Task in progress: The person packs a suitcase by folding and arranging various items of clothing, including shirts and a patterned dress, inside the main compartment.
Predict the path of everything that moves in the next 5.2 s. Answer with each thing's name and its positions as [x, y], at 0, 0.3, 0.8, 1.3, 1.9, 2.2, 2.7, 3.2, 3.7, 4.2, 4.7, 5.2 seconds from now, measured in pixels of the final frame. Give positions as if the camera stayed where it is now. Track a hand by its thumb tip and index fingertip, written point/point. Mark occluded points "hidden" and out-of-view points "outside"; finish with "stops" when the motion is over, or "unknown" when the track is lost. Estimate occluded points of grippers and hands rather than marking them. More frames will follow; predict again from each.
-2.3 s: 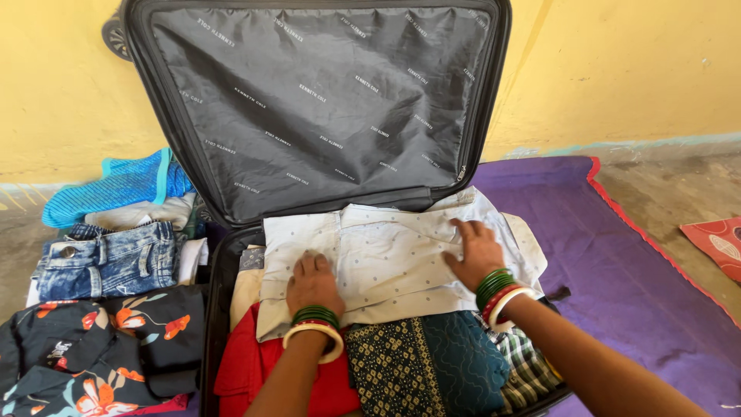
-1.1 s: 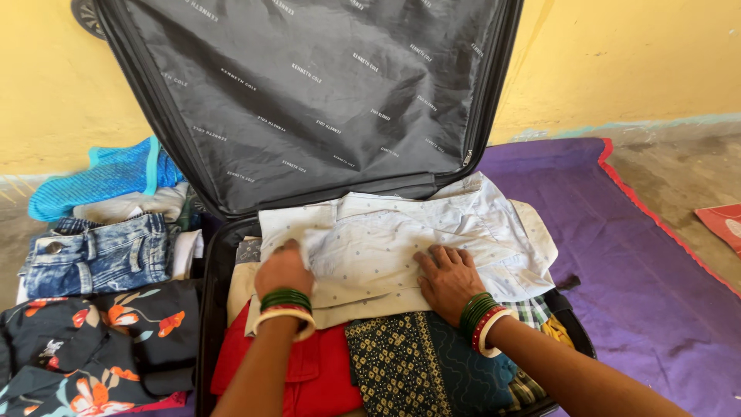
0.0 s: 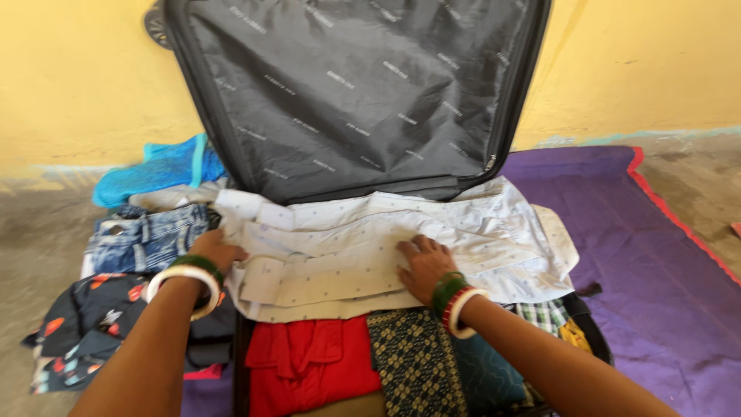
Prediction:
white dotted collared shirt: [391, 253] [396, 241] [399, 248] [404, 248] [401, 252] [409, 253] [422, 251] [424, 253] [421, 252] [428, 252] [419, 248] [416, 247]
left hand: [244, 253]/[223, 237] [238, 242]/[233, 229] [243, 255]/[224, 233] [257, 264]/[248, 232] [256, 258]/[237, 234] [279, 258]/[271, 228] [314, 250]/[316, 235] [304, 257]/[287, 258] [302, 261]/[276, 237] [322, 244]/[318, 208] [339, 263]/[334, 229] [342, 266]/[337, 234]
right hand: [400, 270]/[402, 245] [304, 267]/[302, 235] [262, 282]/[254, 244] [279, 270]/[273, 237] [279, 273]/[274, 243] [283, 253]/[276, 253] [329, 237]/[322, 233] [337, 238]/[339, 223] [336, 246]/[348, 198] [332, 239]/[334, 207] [338, 267]/[337, 228] [365, 267]/[365, 230]

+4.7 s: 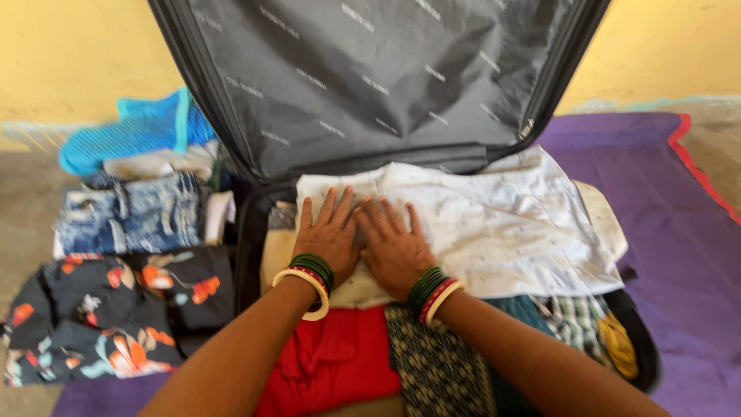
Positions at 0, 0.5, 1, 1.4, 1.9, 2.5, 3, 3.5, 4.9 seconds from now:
white dotted collared shirt: [454, 232] [449, 230] [447, 238] [449, 237] [439, 232] [443, 237] [445, 236] [475, 232] [469, 234]
left hand: [360, 246]/[355, 207] [363, 249]/[357, 212] [417, 247]/[404, 201] [425, 268]/[422, 221] [428, 262]/[430, 221] [349, 234]/[318, 203] [318, 241]/[295, 236] [383, 229]/[365, 214] [374, 227]/[355, 221]
right hand: [361, 252]/[360, 208] [390, 252]/[391, 209] [419, 239]/[424, 196] [445, 250]/[451, 215] [468, 244]/[473, 213] [494, 227]/[507, 189] [430, 262]/[428, 217] [408, 264]/[411, 221] [407, 265]/[401, 230]

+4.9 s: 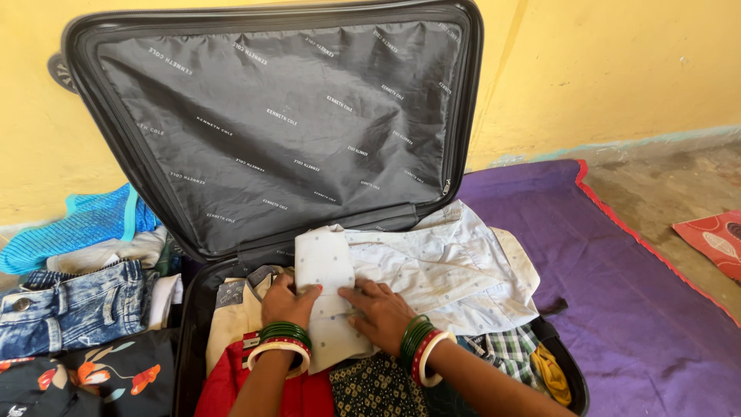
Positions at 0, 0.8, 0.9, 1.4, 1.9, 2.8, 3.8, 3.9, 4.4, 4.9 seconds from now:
white dotted collared shirt: [408, 284] [419, 282] [422, 282] [428, 277] [438, 277] [435, 274] [433, 272] [430, 275] [435, 272] [434, 265]
left hand: [319, 289]/[301, 285] [344, 286]/[314, 266] [356, 291]/[327, 266] [376, 297]/[361, 263] [391, 312]/[361, 260] [389, 285]/[379, 247] [375, 287]/[356, 272] [370, 285]/[355, 280] [373, 268]/[369, 289] [369, 261]/[372, 267]
right hand: [352, 322]/[344, 288] [348, 287]/[349, 267] [348, 277]/[353, 262] [378, 271]/[373, 260] [388, 278]/[406, 246] [364, 268]/[367, 238] [414, 293]/[422, 267] [414, 281]/[420, 266] [361, 328]/[387, 272] [396, 277]/[386, 251]

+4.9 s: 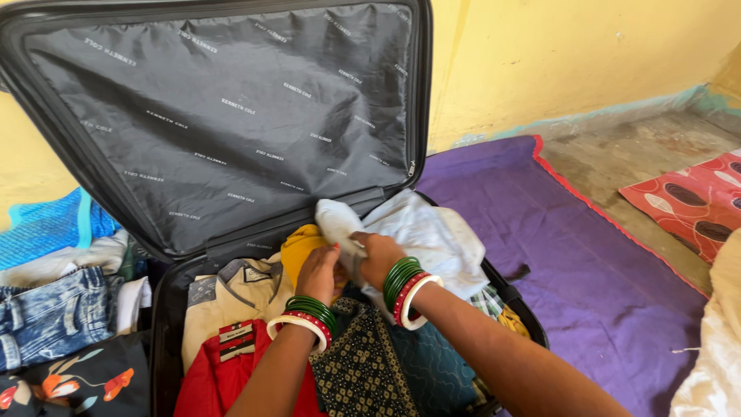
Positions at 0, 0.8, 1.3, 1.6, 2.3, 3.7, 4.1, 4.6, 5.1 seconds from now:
white dotted collared shirt: [399, 246] [393, 259] [399, 266] [402, 261] [391, 268] [399, 258] [389, 251] [389, 256] [369, 256]
left hand: [336, 246]/[340, 253] [395, 290]/[375, 239] [396, 299]/[380, 253] [399, 296]/[374, 258] [394, 297]/[365, 250] [373, 254]/[381, 256] [376, 246]/[374, 242] [384, 273]/[369, 222] [346, 266]/[369, 230]
right hand: [363, 259]/[353, 236] [399, 257]/[400, 227] [379, 252]/[382, 228] [360, 256]/[363, 228] [392, 246]/[403, 224] [422, 260]/[413, 242] [423, 268]/[399, 245] [410, 236]/[415, 209] [414, 272]/[399, 219]

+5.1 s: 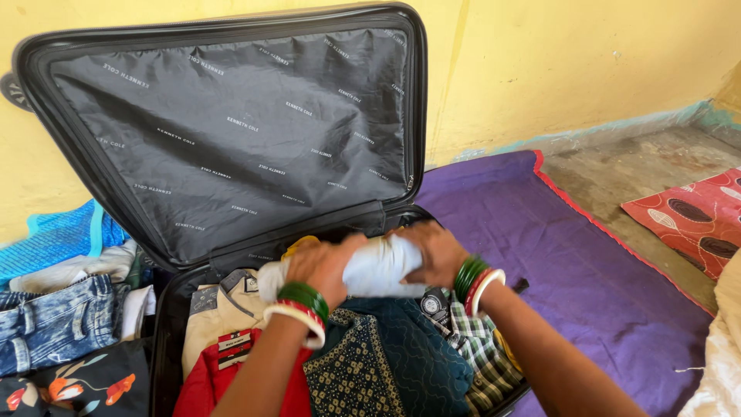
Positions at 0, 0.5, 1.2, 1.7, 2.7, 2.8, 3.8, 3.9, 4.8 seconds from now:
white dotted collared shirt: [361, 268] [347, 300] [353, 299] [355, 299] [355, 290] [343, 281] [195, 349] [197, 348] [27, 272]
left hand: [339, 277]/[361, 242] [312, 348]/[320, 278] [326, 303]/[316, 290] [321, 310]/[304, 289] [313, 284]/[302, 267] [301, 269]/[293, 253] [96, 337]/[137, 330] [97, 347]/[130, 330] outside
right hand: [405, 284]/[392, 232] [391, 307]/[371, 266] [417, 292]/[387, 266] [394, 288]/[405, 247] [392, 254]/[400, 241] [388, 240]/[393, 228] [264, 305]/[271, 282] [270, 308]/[278, 286] [102, 275]/[91, 245]

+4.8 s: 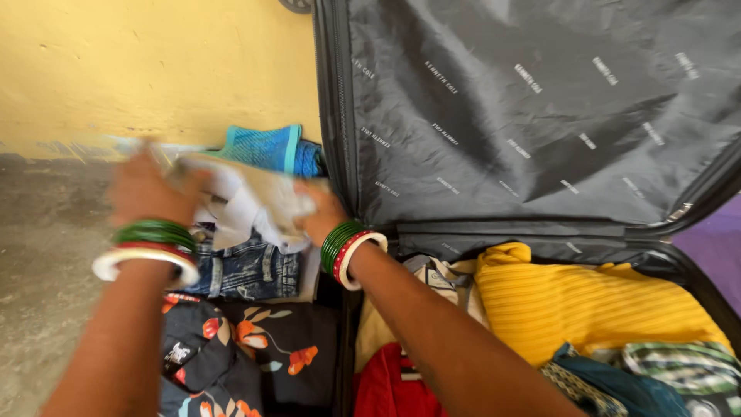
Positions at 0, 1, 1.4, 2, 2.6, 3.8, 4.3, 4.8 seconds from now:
white dotted collared shirt: [243, 199] [260, 205] [258, 210] [256, 225] stops
teal dress with gold patterned border: [602, 388] [602, 388] [602, 388] [602, 388] [602, 388] outside outside [654, 382]
left hand: [207, 172]/[146, 139] [287, 213]/[225, 184] [288, 220]/[222, 190] [353, 244]/[337, 231] [548, 322]/[535, 297] outside [597, 408]/[596, 366] [648, 312]/[621, 324]
right hand: [297, 221]/[293, 185] [299, 239]/[306, 197] [312, 249]/[316, 202] [534, 299]/[503, 243] [621, 319]/[602, 280] outside/[608, 381] outside [739, 345]/[726, 323]

